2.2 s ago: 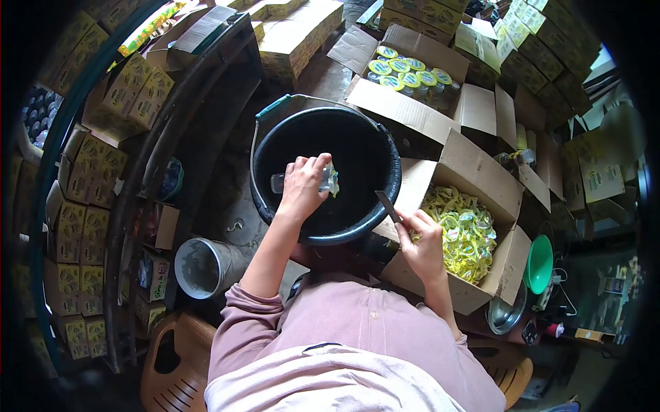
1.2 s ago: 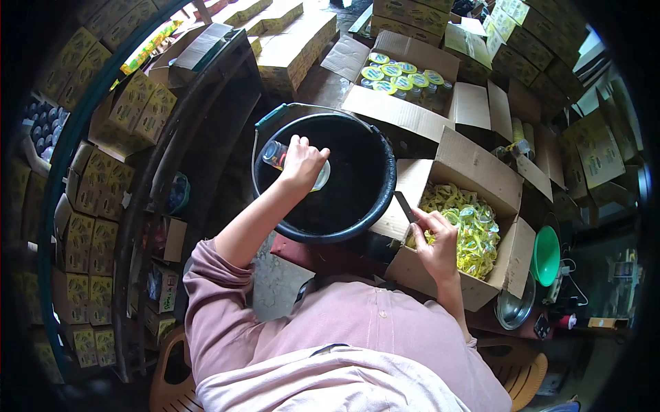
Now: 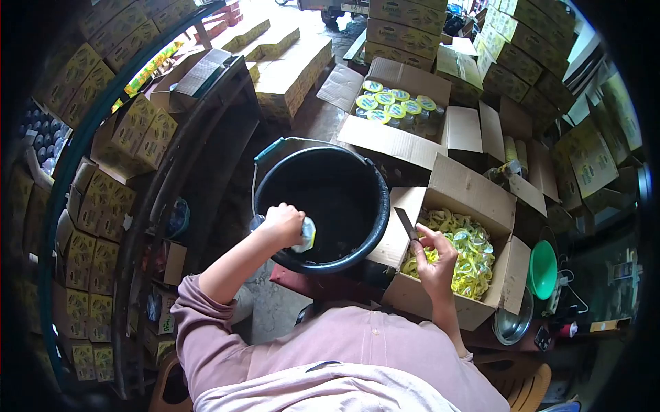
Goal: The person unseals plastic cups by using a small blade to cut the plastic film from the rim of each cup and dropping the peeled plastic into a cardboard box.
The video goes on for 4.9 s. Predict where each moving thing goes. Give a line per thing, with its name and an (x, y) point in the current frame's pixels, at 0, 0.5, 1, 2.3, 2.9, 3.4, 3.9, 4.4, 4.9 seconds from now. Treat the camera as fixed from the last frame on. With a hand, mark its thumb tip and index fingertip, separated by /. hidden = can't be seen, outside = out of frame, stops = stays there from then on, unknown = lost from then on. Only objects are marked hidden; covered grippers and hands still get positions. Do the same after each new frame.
clear plastic cup with yellow rim: (293, 232) (298, 241) (306, 231) (327, 185) (336, 192) (340, 192) (341, 192) (349, 197) (347, 199)
small metal blade: (406, 225) (434, 212) (440, 215) (367, 191) (360, 184) (363, 184) (354, 185) (362, 191) (362, 181)
left hand: (301, 244)/(295, 223) (304, 247)/(293, 231) (312, 241)/(299, 227) (342, 198)/(327, 174) (356, 208)/(327, 174) (355, 204)/(331, 174) (354, 205)/(336, 178) (359, 217)/(350, 185) (352, 223)/(356, 198)
right hand: (418, 243)/(419, 228) (431, 234)/(439, 216) (437, 231)/(441, 221) (368, 211)/(369, 194) (385, 186)/(377, 177) (383, 192)/(375, 180) (377, 196)/(368, 182) (375, 192)/(364, 168) (376, 188)/(365, 167)

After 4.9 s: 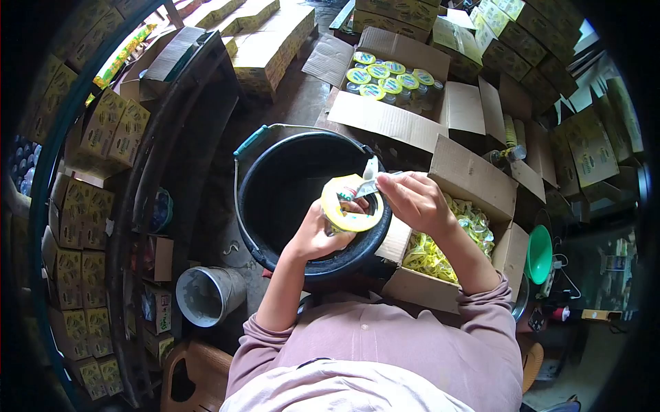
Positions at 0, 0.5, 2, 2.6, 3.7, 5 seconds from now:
clear plastic cup with yellow rim: (350, 205) (351, 201) (501, 272) (503, 286) (503, 283) (503, 265)
small metal blade: (369, 186) (369, 189) (520, 271) (522, 267) hidden (529, 268)
left hand: (356, 235)/(360, 203) (363, 220)/(348, 180) (501, 293)/(502, 262) (507, 289)/(508, 288) (506, 290)/(509, 276) (503, 283)/(509, 247)
right hand: (384, 193)/(374, 173) (392, 192)/(382, 166) (517, 275)/(533, 265) (513, 271)/(533, 259) (517, 254)/(524, 228) (524, 277)/(532, 273)

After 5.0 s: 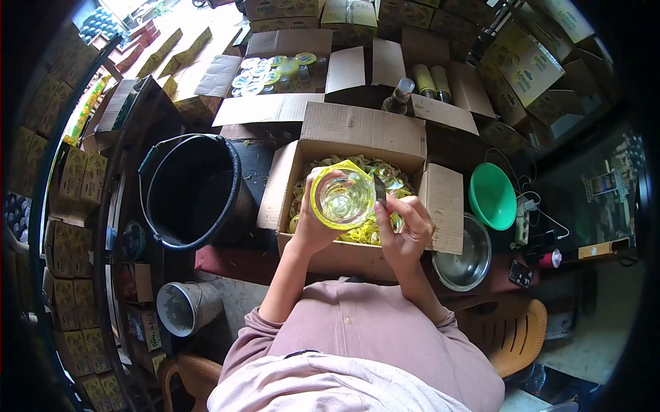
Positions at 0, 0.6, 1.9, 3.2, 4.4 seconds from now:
clear plastic cup with yellow rim: (342, 197) (347, 199) (348, 194) (355, 206) (350, 192)
left hand: (362, 221)/(337, 173) (364, 222)/(346, 178) (368, 219)/(344, 173) (359, 232)/(354, 184) (356, 218)/(349, 172)

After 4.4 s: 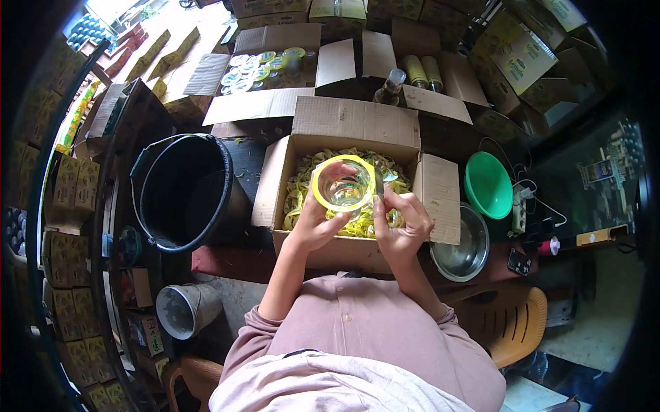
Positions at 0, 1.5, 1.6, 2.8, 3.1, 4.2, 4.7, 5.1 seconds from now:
clear plastic cup with yellow rim: (343, 185) (346, 186) (348, 189) (354, 203) (347, 196) (354, 199) (344, 196) (344, 196)
left hand: (351, 211)/(342, 164) (355, 210)/(337, 168) (355, 213)/(340, 169) (357, 230)/(360, 183) (370, 224)/(354, 178) (360, 224)/(355, 174) (366, 223)/(351, 173) (366, 223)/(352, 174)

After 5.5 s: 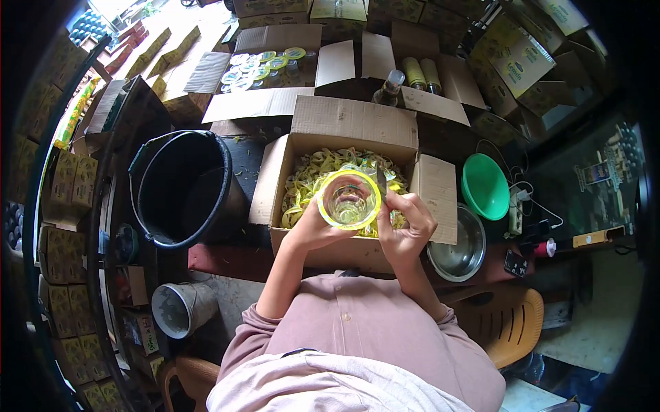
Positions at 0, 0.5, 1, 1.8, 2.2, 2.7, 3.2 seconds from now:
left hand: (365, 227)/(359, 181) (359, 238)/(364, 190) (358, 228)/(355, 181) (360, 241)/(361, 184) (365, 234)/(352, 174) (361, 226)/(355, 177) (364, 228)/(363, 184)
right hand: (383, 201)/(385, 189) (383, 204)/(385, 187) (381, 214)/(385, 204) (385, 206)/(389, 196) (383, 208)/(386, 192) (386, 205)/(390, 192) (385, 201)/(389, 185)

